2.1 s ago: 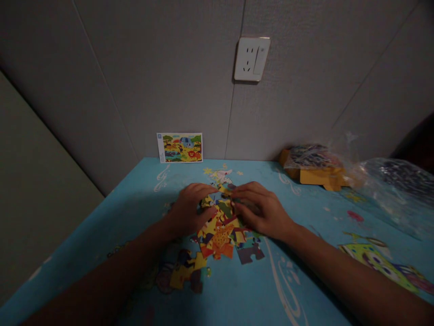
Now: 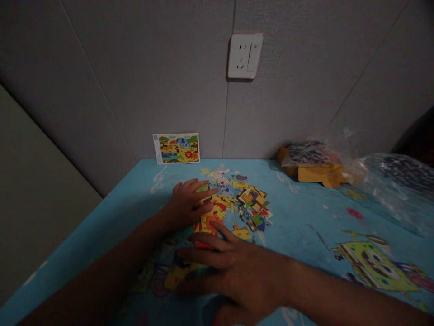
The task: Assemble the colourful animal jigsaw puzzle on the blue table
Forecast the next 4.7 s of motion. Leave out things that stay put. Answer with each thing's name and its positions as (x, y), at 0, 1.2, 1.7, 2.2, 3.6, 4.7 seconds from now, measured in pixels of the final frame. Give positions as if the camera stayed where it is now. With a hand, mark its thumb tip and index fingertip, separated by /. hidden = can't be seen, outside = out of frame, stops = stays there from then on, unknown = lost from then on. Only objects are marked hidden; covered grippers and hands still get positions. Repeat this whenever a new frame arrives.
pile of colourful jigsaw pieces: (222, 210) (214, 209) (215, 201) (214, 199) (219, 199) (219, 196)
cream and blue elephant-head jigsaw piece: hidden hidden hidden hidden (225, 227) (236, 217)
left hand: (208, 203)/(215, 191) (191, 188)/(189, 185) (218, 255)/(230, 227) (229, 276)/(248, 244) (213, 256)/(226, 207) (209, 212)/(194, 189)
right hand: outside/(180, 294) (239, 204)/(236, 190) (257, 188)/(252, 182) (253, 218)/(243, 197) (237, 246)/(228, 212) (241, 224)/(251, 223)

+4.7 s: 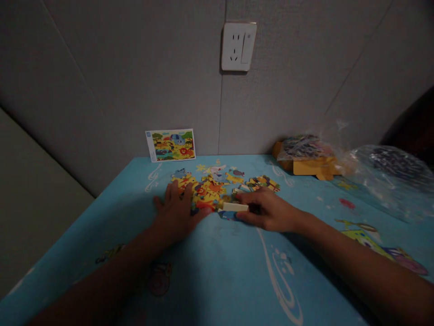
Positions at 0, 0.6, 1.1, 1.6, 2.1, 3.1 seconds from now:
pile of colourful jigsaw pieces: (214, 192) (217, 189) (215, 184) (220, 185) stops
cream and blue elephant-head jigsaw piece: (233, 211) (224, 209) (221, 201) (217, 230) (214, 275) (217, 223)
left hand: (205, 208)/(189, 186) (198, 212)/(208, 190) (203, 208)/(204, 186) (203, 198)/(210, 197) (207, 205)/(210, 209) (205, 204)/(207, 210)
right hand: (238, 218)/(247, 217) (228, 208)/(240, 214) (227, 201)/(237, 208) (221, 232)/(237, 244) (223, 267)/(249, 279) (223, 238)/(216, 215)

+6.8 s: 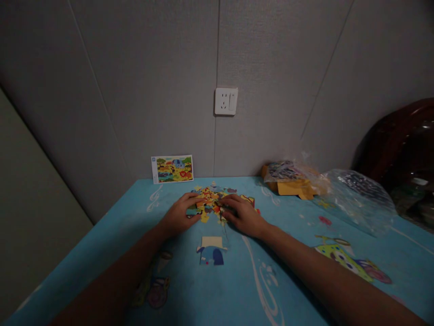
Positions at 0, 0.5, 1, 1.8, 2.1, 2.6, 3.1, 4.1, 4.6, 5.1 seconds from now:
left hand: (199, 214)/(204, 200) (204, 224)/(211, 207) (207, 222)/(212, 202) (210, 221)/(212, 192) (204, 207)/(210, 200) (198, 202)/(200, 192) (195, 199)/(200, 192) (189, 203)/(191, 196) (211, 223)/(218, 202) (196, 203)/(197, 206)
right hand: (223, 213)/(217, 204) (223, 207)/(222, 204) (218, 209)/(219, 199) (220, 201)/(221, 195) (216, 212)/(217, 206) (220, 218)/(224, 205) (213, 220)/(215, 204) (223, 222)/(224, 207) (216, 217)/(217, 196) (225, 222)/(222, 199)

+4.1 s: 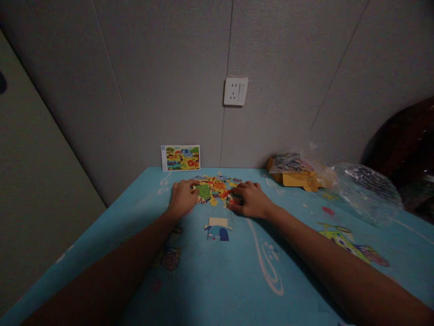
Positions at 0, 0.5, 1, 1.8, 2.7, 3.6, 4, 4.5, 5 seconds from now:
left hand: (196, 188)/(199, 183) (218, 205)/(225, 187) (203, 188)/(204, 191) (206, 192)/(207, 188) (212, 206)/(217, 186) (210, 198)/(210, 185) (215, 203)/(220, 187) (204, 189)/(203, 182) (207, 193)/(207, 177)
right hand: (228, 206)/(229, 193) (223, 201)/(224, 182) (230, 206)/(228, 186) (231, 204)/(229, 184) (230, 200)/(229, 179) (233, 204)/(230, 182) (233, 192)/(231, 176) (245, 193)/(250, 187) (252, 182)/(250, 178)

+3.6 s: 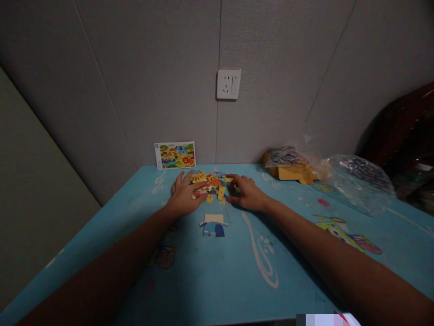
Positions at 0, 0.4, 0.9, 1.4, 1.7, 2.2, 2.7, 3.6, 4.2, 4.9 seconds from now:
left hand: (206, 194)/(206, 182) (210, 200)/(215, 183) (200, 186)/(198, 179) (203, 190)/(202, 173) (213, 213)/(224, 189) (213, 208)/(222, 185) (198, 191)/(200, 181) (195, 187)/(195, 179) (209, 210)/(225, 200) (199, 187)/(206, 176)
right hand: (229, 200)/(225, 178) (228, 188)/(226, 172) (241, 189)/(246, 182) (248, 177)/(246, 173) (233, 179)/(234, 178) (230, 186)/(229, 185) (247, 204)/(246, 191) (244, 204)/(240, 195) (235, 190)/(230, 184) (243, 183)/(238, 178)

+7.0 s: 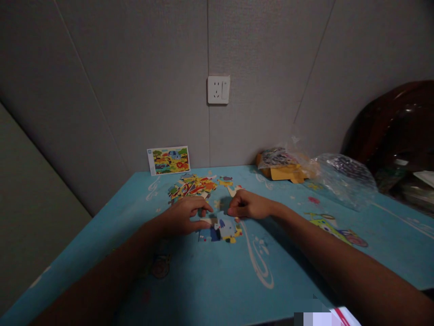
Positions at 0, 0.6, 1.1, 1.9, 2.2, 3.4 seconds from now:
light blue and yellow elephant-body jigsaw piece: (229, 227) (236, 235) (224, 220) (216, 240) (216, 252) (239, 196)
left hand: (209, 227)/(212, 215) (206, 237)/(216, 222) (216, 227)/(213, 218) (210, 220)/(201, 231) (210, 226)/(213, 230) (206, 208)/(208, 213)
right hand: (227, 216)/(240, 223) (235, 224)/(247, 231) (222, 208)/(236, 218) (218, 228)/(233, 238) (219, 241)/(232, 248) (240, 188)/(244, 191)

